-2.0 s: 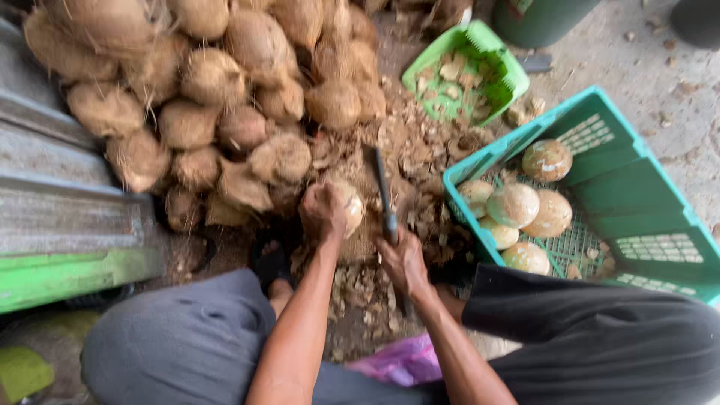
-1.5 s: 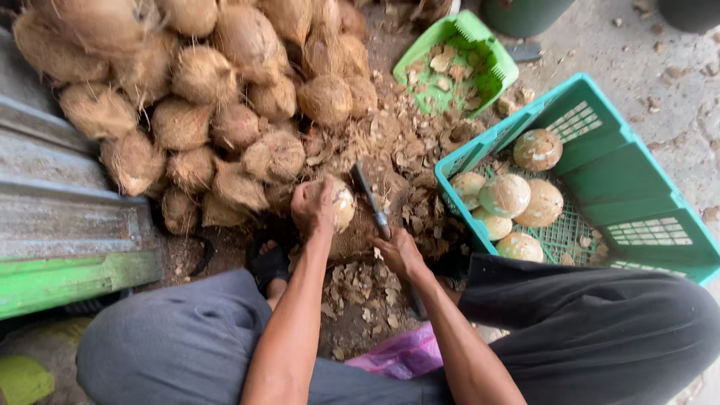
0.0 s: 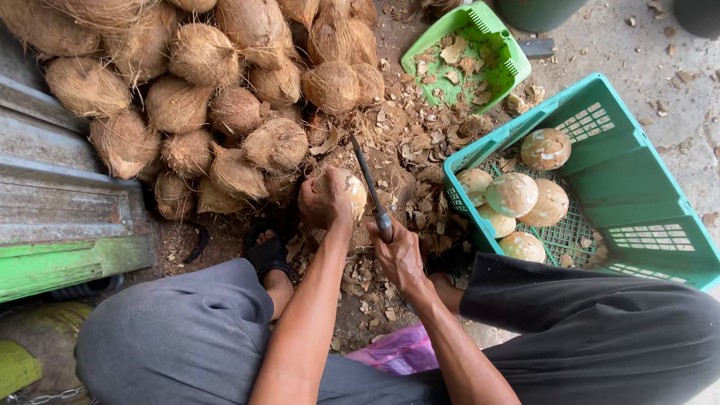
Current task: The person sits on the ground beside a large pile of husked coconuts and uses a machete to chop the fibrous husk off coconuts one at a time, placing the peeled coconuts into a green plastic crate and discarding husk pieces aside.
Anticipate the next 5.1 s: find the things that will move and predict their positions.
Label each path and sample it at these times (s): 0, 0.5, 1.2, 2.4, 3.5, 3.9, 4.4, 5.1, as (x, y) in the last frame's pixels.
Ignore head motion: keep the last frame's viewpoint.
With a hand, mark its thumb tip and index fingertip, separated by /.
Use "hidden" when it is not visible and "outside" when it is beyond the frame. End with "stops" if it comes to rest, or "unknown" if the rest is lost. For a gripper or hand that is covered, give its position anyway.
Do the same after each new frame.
dark broad-bladed machete: (378, 209) (390, 201) (385, 204) (376, 205) (400, 192) (418, 187) (395, 198) (381, 205)
right hand: (373, 228)/(384, 238) (378, 224)/(389, 233) (376, 225)/(377, 232) (379, 222)/(383, 237) (385, 218)/(391, 232) (389, 211)/(397, 236) (384, 214)/(385, 231) (377, 227)/(390, 238)

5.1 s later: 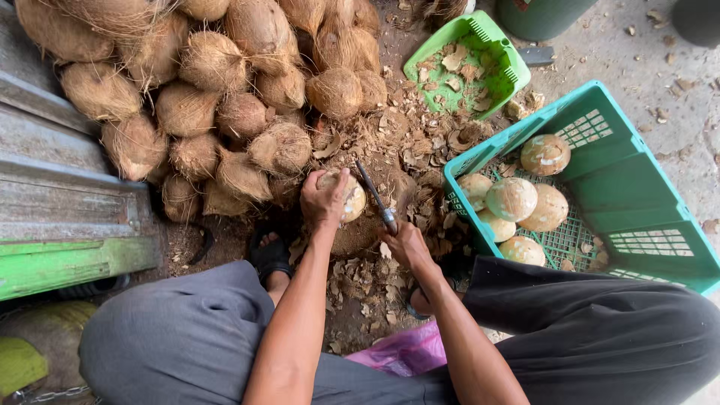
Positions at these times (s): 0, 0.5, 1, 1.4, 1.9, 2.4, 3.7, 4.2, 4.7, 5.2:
dark broad-bladed machete: (382, 209) (403, 191) (399, 201) (387, 206) (387, 200) (388, 198) (379, 212) (389, 210) (391, 193) (389, 212)
left hand: (345, 172)/(330, 177) (332, 163)/(331, 167) (330, 172)/(332, 173) (327, 170)/(329, 177) (336, 170)/(330, 171) (318, 172)/(323, 178) (314, 177)/(316, 185) (319, 165)/(325, 177) (330, 175)/(323, 185) (322, 168)/(326, 172)
right hand: (378, 231)/(391, 241) (388, 215)/(395, 229) (383, 221)/(391, 241) (377, 220)/(387, 238) (379, 222)/(379, 226) (378, 226)/(388, 238) (374, 230)/(392, 244) (383, 231)/(407, 238) (382, 213)/(393, 230) (381, 239)/(400, 246)

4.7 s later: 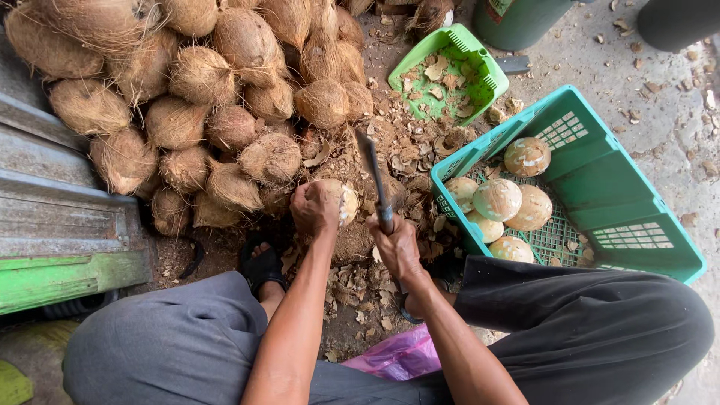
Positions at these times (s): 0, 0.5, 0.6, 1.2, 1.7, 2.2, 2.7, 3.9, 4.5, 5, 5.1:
partly shelled coconut: (333, 202) (327, 207) (325, 208) (318, 209) (306, 213) (318, 205) (255, 189) (327, 201) stops
dark broad-bladed machete: (381, 200) (380, 219) (378, 220) (374, 222) (359, 225) (385, 189) (356, 240) (404, 181) (377, 218) (368, 213) (382, 209)
left hand: (320, 185)/(314, 195) (312, 178)/(317, 182) (309, 179)/(315, 180) (330, 202)/(303, 186) (322, 195)/(284, 181) (321, 195)/(304, 185) (246, 165)/(228, 179) (316, 167)/(317, 182) (314, 173)/(317, 191) stops
right hand: (373, 220)/(384, 236) (374, 246)/(392, 252) (371, 246)/(393, 252) (368, 244)/(391, 250) (363, 246)/(378, 251) (375, 210)/(385, 223) (364, 261)/(379, 262) (390, 217)/(396, 223) (364, 230)/(373, 248) (359, 236)/(370, 251) (367, 231)/(378, 247)

